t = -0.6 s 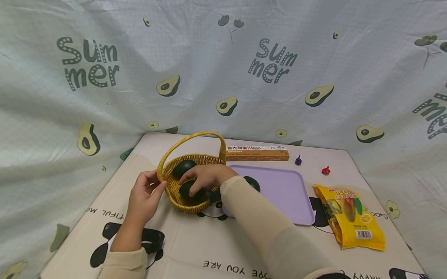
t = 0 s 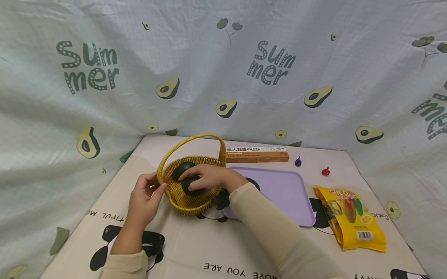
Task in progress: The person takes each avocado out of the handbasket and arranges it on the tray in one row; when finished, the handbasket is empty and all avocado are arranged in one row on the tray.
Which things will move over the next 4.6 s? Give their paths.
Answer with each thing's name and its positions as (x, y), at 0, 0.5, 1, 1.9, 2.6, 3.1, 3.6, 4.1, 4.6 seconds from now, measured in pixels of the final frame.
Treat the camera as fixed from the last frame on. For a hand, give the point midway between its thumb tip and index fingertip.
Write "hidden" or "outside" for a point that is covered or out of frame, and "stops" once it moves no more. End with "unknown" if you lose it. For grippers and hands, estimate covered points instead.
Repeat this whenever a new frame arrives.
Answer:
dark green avocado: (193, 184) (201, 183) (206, 180) (222, 173) (237, 169) (248, 169) (257, 170) (265, 174) (267, 178)
right hand: (182, 185) (191, 185) (195, 182) (209, 175) (226, 170) (237, 168) (248, 171) (254, 172) (258, 175)

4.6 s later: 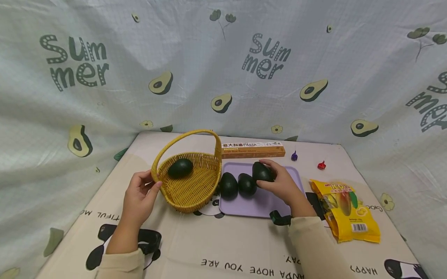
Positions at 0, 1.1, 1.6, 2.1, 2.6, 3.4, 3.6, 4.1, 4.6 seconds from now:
dark green avocado: (263, 174) (265, 179) (266, 182) stops
right hand: (255, 171) (260, 176) (262, 179) (261, 182) (261, 181) (263, 176) (263, 174) (260, 169) (246, 169)

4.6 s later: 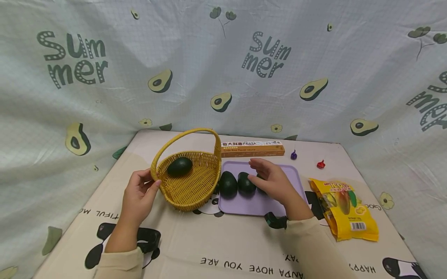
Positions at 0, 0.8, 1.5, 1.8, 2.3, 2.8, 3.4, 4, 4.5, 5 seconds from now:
right hand: (245, 168) (220, 169) (207, 168) (204, 166) (199, 164) (192, 162) (188, 159) (185, 157) (182, 158) (179, 160)

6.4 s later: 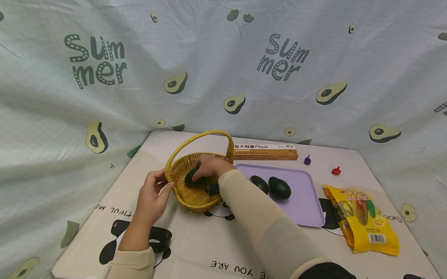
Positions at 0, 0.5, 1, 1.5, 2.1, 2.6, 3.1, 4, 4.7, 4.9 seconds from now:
dark green avocado: (197, 177) (202, 173) (206, 167) (211, 168) (219, 169) (228, 170) (242, 171) (263, 170) (286, 172) (291, 174)
right hand: (190, 175) (194, 172) (193, 165) (196, 166) (203, 168) (215, 169) (230, 171) (255, 167) (279, 170) (284, 171)

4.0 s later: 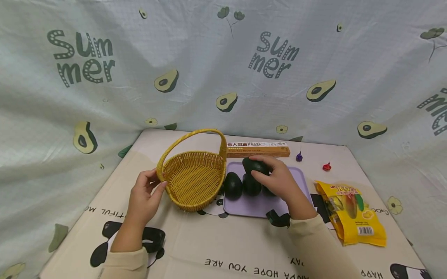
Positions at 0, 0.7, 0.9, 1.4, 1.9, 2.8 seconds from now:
dark green avocado: (256, 167) (278, 169) (283, 171) (289, 176) (290, 181) (289, 187)
right hand: (247, 165) (272, 167) (277, 169) (284, 172) (287, 175) (286, 182)

